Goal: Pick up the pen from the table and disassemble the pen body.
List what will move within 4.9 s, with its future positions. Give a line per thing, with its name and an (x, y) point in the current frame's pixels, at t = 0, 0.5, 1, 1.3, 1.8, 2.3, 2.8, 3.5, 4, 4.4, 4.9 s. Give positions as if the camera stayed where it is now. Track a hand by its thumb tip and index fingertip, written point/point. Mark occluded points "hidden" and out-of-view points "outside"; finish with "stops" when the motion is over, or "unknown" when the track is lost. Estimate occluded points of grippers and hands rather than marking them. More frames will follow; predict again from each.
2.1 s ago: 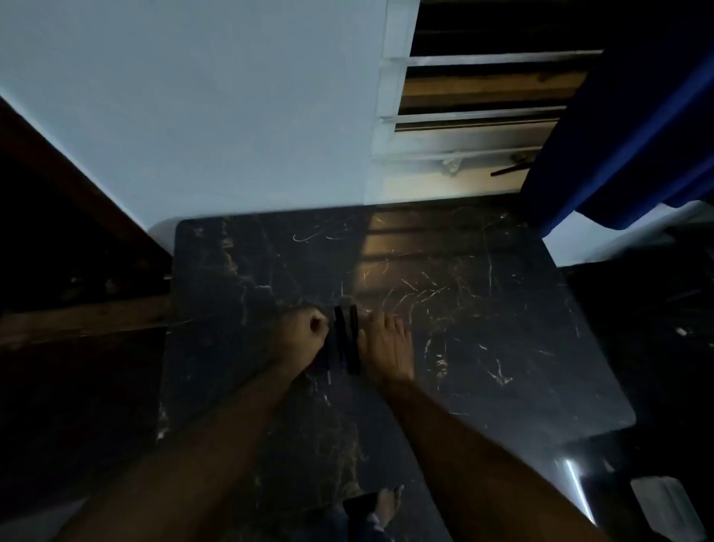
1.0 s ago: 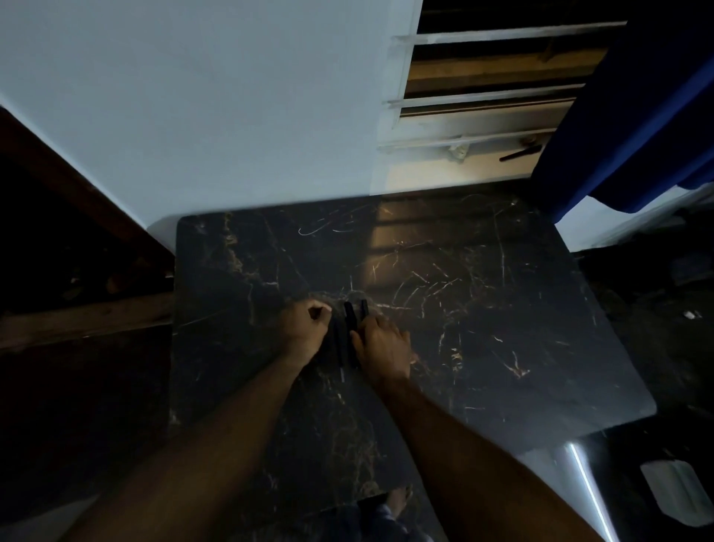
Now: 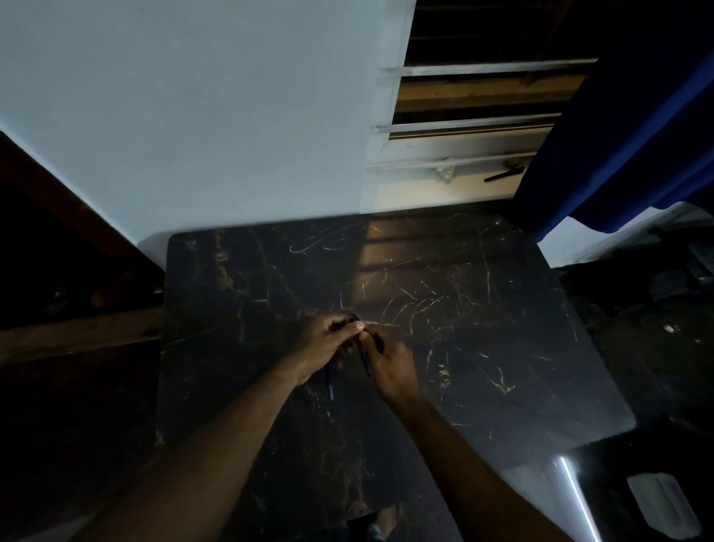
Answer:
black pen barrel: (364, 352) (375, 360) (388, 358) (402, 345) (389, 338) (399, 325) (405, 323) (413, 320) (416, 319) (399, 325) (399, 340)
black pen cap with blue clip: (354, 323) (288, 363) (291, 361) stops
blue-tipped pen grip section: hidden (357, 325) (377, 329) (388, 319) (378, 301) (382, 293) (387, 303) (381, 290) (380, 291) (349, 291) (344, 298)
blue ink refill: hidden hidden hidden hidden hidden hidden hidden hidden hidden (444, 294) (449, 320)
left hand: (359, 324)/(365, 325) (298, 362)/(291, 361) (383, 309)/(399, 312) (390, 299)/(403, 305) (386, 288)/(390, 296) (378, 289)/(389, 288) (390, 288)/(393, 293) (394, 289)/(395, 296) (393, 293)/(401, 299) (378, 269)/(373, 301) (372, 291)/(364, 305)
right hand: (364, 333)/(353, 338) (381, 352)/(361, 365) (384, 329)/(364, 349) (394, 323)/(374, 339) (383, 317)/(374, 325) (388, 305)/(382, 330) (387, 315)/(373, 322) (392, 315)/(388, 325) (397, 311)/(383, 316) (379, 324)/(375, 318) (387, 335)/(374, 330)

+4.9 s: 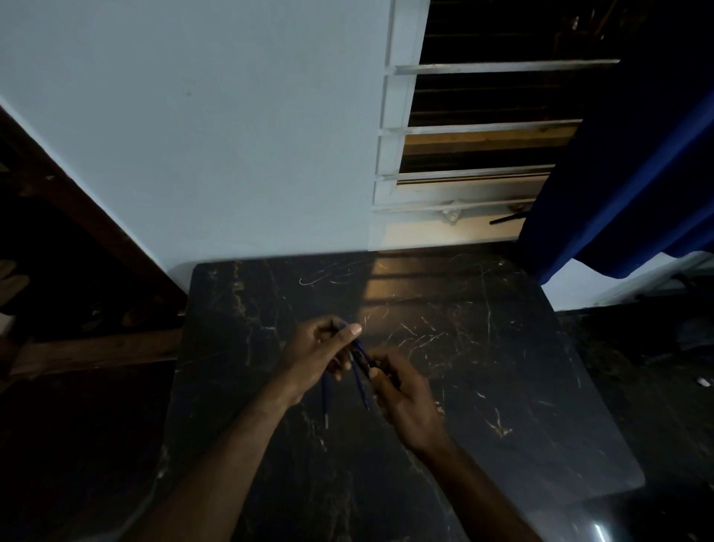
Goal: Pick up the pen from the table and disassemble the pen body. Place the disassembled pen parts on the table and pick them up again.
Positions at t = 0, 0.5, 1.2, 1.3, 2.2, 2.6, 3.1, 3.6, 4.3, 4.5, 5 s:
black pen barrel: (382, 372) (400, 378) (450, 400) (459, 403) (452, 402) (480, 394) (491, 373) (521, 372) (469, 368) (406, 376) (379, 380)
blue-tipped pen grip section: (335, 330) (335, 350) hidden hidden hidden hidden hidden hidden hidden hidden hidden
blue ink refill: (361, 351) (384, 348) (410, 326) (407, 333) (430, 334) (430, 334) (430, 334) (430, 334) (469, 343) (403, 358) (378, 354)
blue ink refill: (360, 388) (360, 388) (360, 388) (360, 388) (362, 386) (358, 383) (359, 367) (361, 364) (352, 357) (347, 358) (345, 354)
left hand: (359, 325)/(354, 337) (342, 326)/(360, 334) (390, 302)/(390, 309) (394, 317)/(392, 325) (360, 369)/(347, 372) (361, 376)/(354, 379) (365, 370)/(356, 385) (372, 364)/(356, 381) (359, 376)/(351, 385) (355, 374)/(351, 382) (353, 370)/(352, 376)
right hand: (374, 367)/(360, 361) (384, 361)/(376, 374) (427, 393)/(425, 389) (434, 393)/(433, 389) (452, 395)/(437, 385) (479, 383)/(467, 374) (481, 378)/(475, 364) (496, 367)/(500, 357) (453, 374)/(458, 375) (396, 383)/(398, 387) (372, 384)/(374, 382)

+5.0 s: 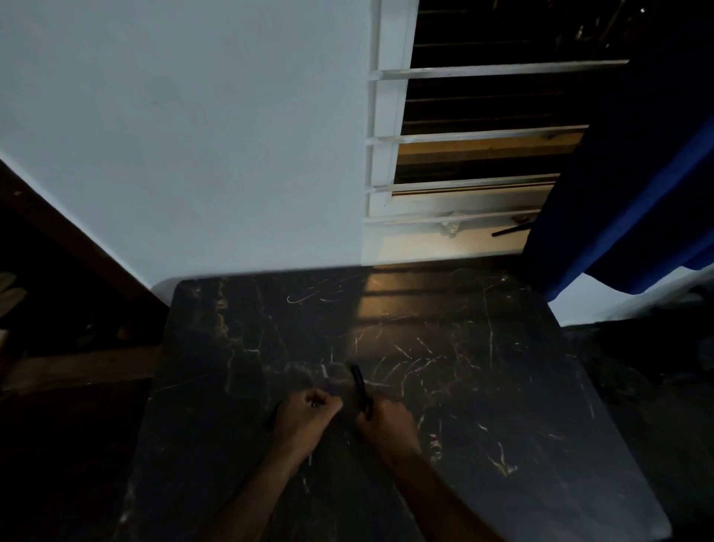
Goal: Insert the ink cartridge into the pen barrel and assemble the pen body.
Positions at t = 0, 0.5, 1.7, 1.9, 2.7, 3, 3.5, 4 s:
black pen barrel: (369, 409) (415, 411) (503, 392) (505, 394) (449, 386) (441, 388) (458, 384) (454, 380)
blue-tipped pen grip section: hidden hidden (352, 283) (356, 289) (365, 286) (378, 287) (391, 284) (390, 285)
blue ink refill: (328, 384) (352, 345) (451, 331) (459, 343) (438, 341) (424, 345) (439, 333) (428, 333)
left hand: (338, 401)/(337, 407) (355, 352)/(360, 365) (408, 318)/(406, 309) (416, 327)/(411, 318) (367, 287)/(386, 281) (373, 287)/(385, 259) (392, 283)/(390, 258) (389, 279)/(386, 260)
right hand: (361, 414)/(364, 411) (411, 412)/(386, 410) (476, 381)/(460, 352) (474, 383)/(460, 352) (433, 376)/(429, 369) (427, 380)/(420, 370) (443, 369)/(434, 360) (435, 370)/(429, 362)

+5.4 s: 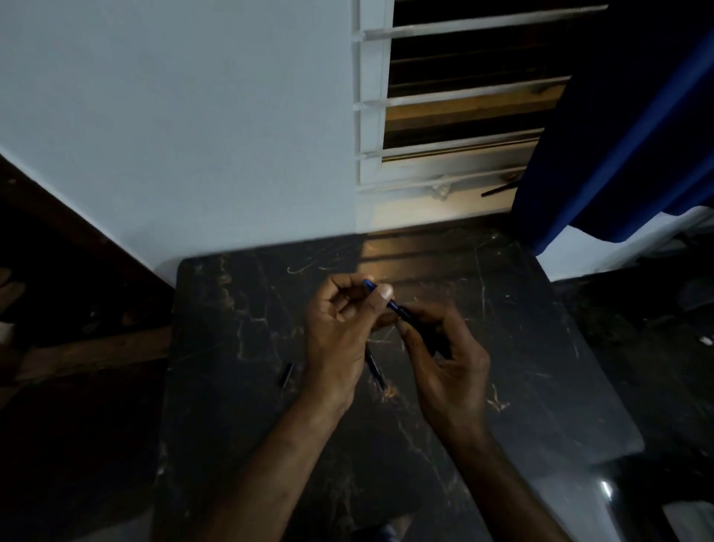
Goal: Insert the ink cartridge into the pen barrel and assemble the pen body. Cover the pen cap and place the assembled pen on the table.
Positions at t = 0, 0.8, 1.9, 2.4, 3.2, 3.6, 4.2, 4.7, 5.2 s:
black pen barrel: (424, 330) (408, 374) (401, 427) (400, 425) (394, 381) (386, 375) (388, 387) (388, 386) (400, 350)
black pen cap with blue clip: (287, 374) (287, 374) (287, 374) (287, 374) (287, 374) (287, 374) (290, 367) (308, 363) (370, 281)
blue-tipped pen grip section: (379, 294) (371, 348) (374, 388) (379, 384) (376, 349) (373, 339) (374, 349) (374, 355) (386, 317)
left hand: (386, 292)/(374, 283) (376, 346)/(372, 339) (377, 386)/(380, 377) (381, 386)/(387, 374) (378, 348)/(386, 337) (375, 343)/(385, 332) (300, 365)/(291, 352) (314, 368)/(315, 362) (365, 278)/(367, 263)
right hand: (402, 328)/(405, 308) (394, 365)/(388, 376) (403, 418)/(391, 440) (406, 418)/(390, 442) (390, 375)/(381, 388) (381, 361)/(369, 381) (381, 368)/(373, 391) (384, 374)/(372, 391) (395, 350)/(379, 351)

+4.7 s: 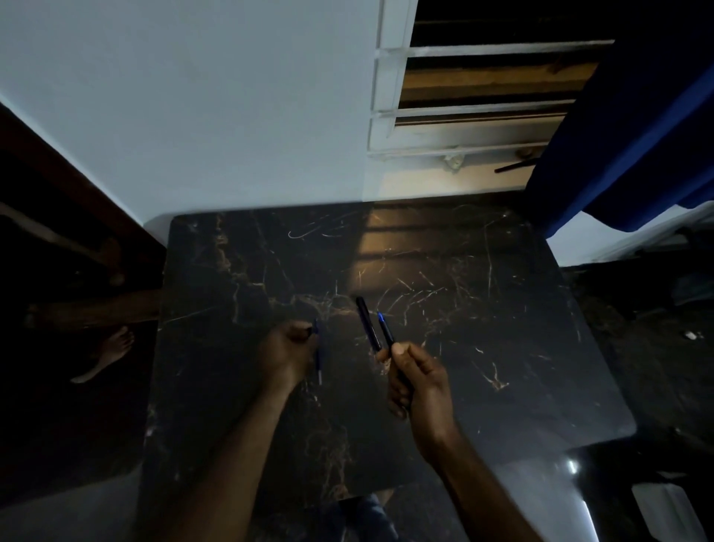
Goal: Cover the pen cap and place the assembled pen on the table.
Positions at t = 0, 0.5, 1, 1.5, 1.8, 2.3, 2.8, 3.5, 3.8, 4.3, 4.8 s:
black pen barrel: (397, 358) (419, 319) (421, 318) (437, 309) (438, 308) (413, 285) (381, 345) (374, 306) (371, 326) (351, 366) (348, 375)
black pen cap with blue clip: (309, 331) (400, 237) (399, 236) (432, 258) (439, 254) (404, 225) (370, 275) (358, 210) (356, 239) (350, 329) (345, 338)
blue-tipped pen grip section: (384, 325) (406, 283) (411, 283) hidden hidden hidden hidden hidden hidden hidden hidden
left hand: (314, 337)/(315, 331) (387, 238)/(391, 221) (387, 236)/(390, 215) (412, 260)/(418, 227) (416, 256)/(423, 214) (396, 246)/(383, 191) (370, 307)/(371, 287) (368, 259)/(360, 238) (367, 280)/(352, 260) (354, 347)/(347, 347) (356, 350)/(345, 345)
right hand: (393, 345)/(379, 362) (415, 318)/(396, 319) (423, 319)/(401, 317) (440, 303)/(413, 297) (443, 299)/(416, 308) (416, 291)/(392, 286) (377, 323)/(361, 327) (381, 294)/(379, 302) (371, 302)/(375, 305) (380, 352)/(380, 356) (390, 368)/(388, 372)

